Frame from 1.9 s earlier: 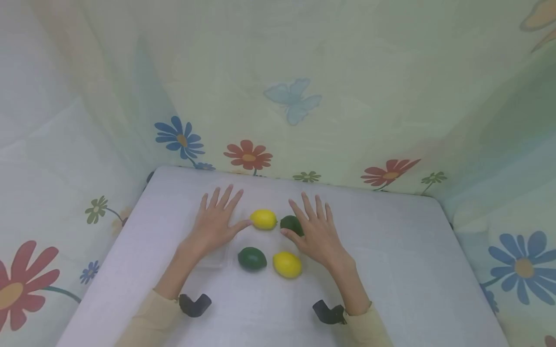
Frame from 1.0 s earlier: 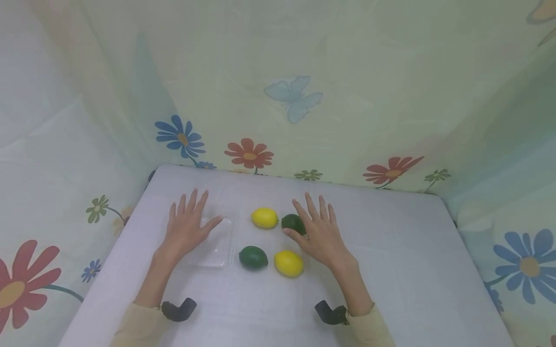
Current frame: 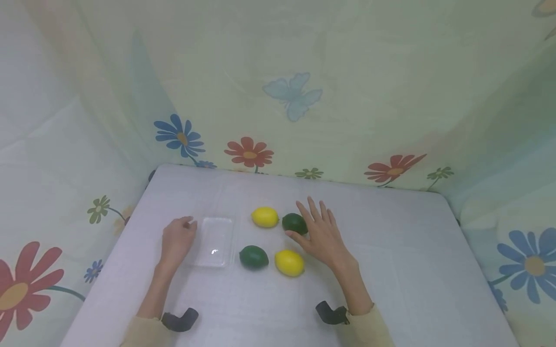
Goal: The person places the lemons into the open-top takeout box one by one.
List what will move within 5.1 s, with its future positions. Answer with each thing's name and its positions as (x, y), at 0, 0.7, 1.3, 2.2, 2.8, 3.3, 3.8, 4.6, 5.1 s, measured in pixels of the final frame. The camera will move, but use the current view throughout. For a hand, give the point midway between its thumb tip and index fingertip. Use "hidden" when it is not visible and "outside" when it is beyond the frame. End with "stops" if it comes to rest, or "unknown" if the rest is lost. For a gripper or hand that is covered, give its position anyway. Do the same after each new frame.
yellow lemon: (265, 217) (265, 217) (265, 217) (265, 217) (264, 219) (264, 218) (263, 216) (250, 212) (234, 213)
right hand: (305, 219) (302, 219) (284, 217) (272, 218) (273, 218) (274, 218) (273, 217) (259, 213) (243, 214)

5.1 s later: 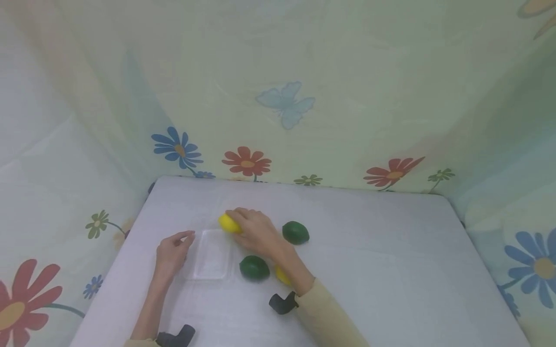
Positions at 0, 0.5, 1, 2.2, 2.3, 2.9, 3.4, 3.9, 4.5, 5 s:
yellow lemon: (231, 223) (217, 227) (214, 231) (215, 233) (215, 233) (214, 244) (210, 258) stops
right hand: (241, 223) (228, 228) (224, 232) (225, 234) (225, 234) (226, 233) (236, 229) (260, 223) (281, 224) (291, 231)

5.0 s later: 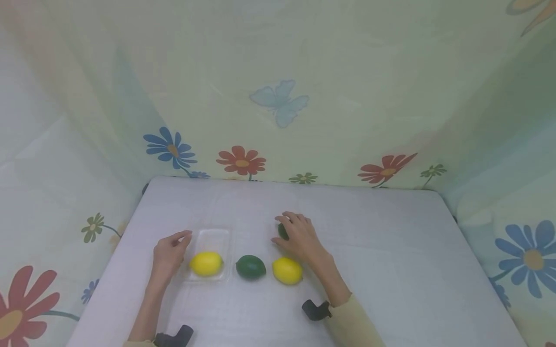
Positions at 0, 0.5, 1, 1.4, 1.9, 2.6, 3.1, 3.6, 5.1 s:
green lemon: (287, 231) (287, 232) (286, 230) (284, 227) (274, 223) (250, 221) (236, 223) (224, 223) (212, 234)
right hand: (286, 230) (291, 232) (293, 231) (291, 227) (280, 225) (257, 224) (243, 227) (231, 227) (220, 235)

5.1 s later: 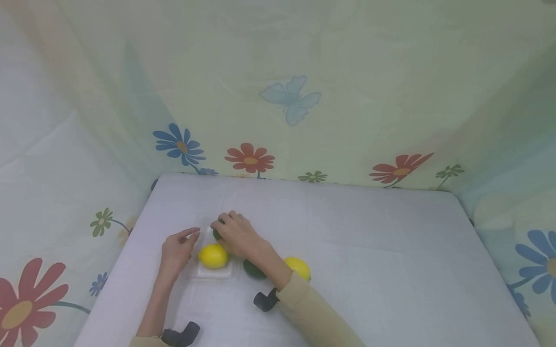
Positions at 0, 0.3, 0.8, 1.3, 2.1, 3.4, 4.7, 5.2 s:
green lemon: (255, 268) (255, 268) (255, 268) (255, 268) (255, 268) (256, 266) (256, 262) (254, 250)
right hand: (227, 233) (227, 233) (228, 232) (231, 232) (251, 234) (260, 267) (262, 266) (261, 255)

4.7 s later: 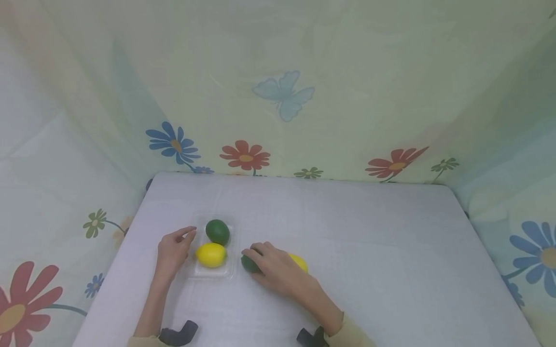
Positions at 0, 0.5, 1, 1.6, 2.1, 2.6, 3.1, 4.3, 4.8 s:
green lemon: (253, 260) (250, 248) (237, 239) (216, 232) (203, 232) (200, 232) (198, 230) (200, 244) (200, 244)
right hand: (259, 263) (258, 253) (244, 245) (224, 237) (211, 236) (208, 235) (206, 234) (210, 245) (210, 245)

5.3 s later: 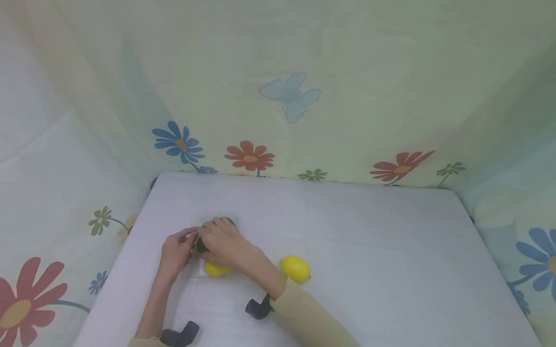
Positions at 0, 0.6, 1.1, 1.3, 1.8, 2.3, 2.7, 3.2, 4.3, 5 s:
yellow lemon: (295, 269) (295, 269) (295, 269) (295, 269) (295, 269) (295, 269) (286, 269) (287, 268) (282, 260) (269, 236)
right hand: (213, 242) (247, 240) (266, 244) (272, 247) (281, 260) (289, 266) (294, 269) (294, 269) (290, 261) (272, 242)

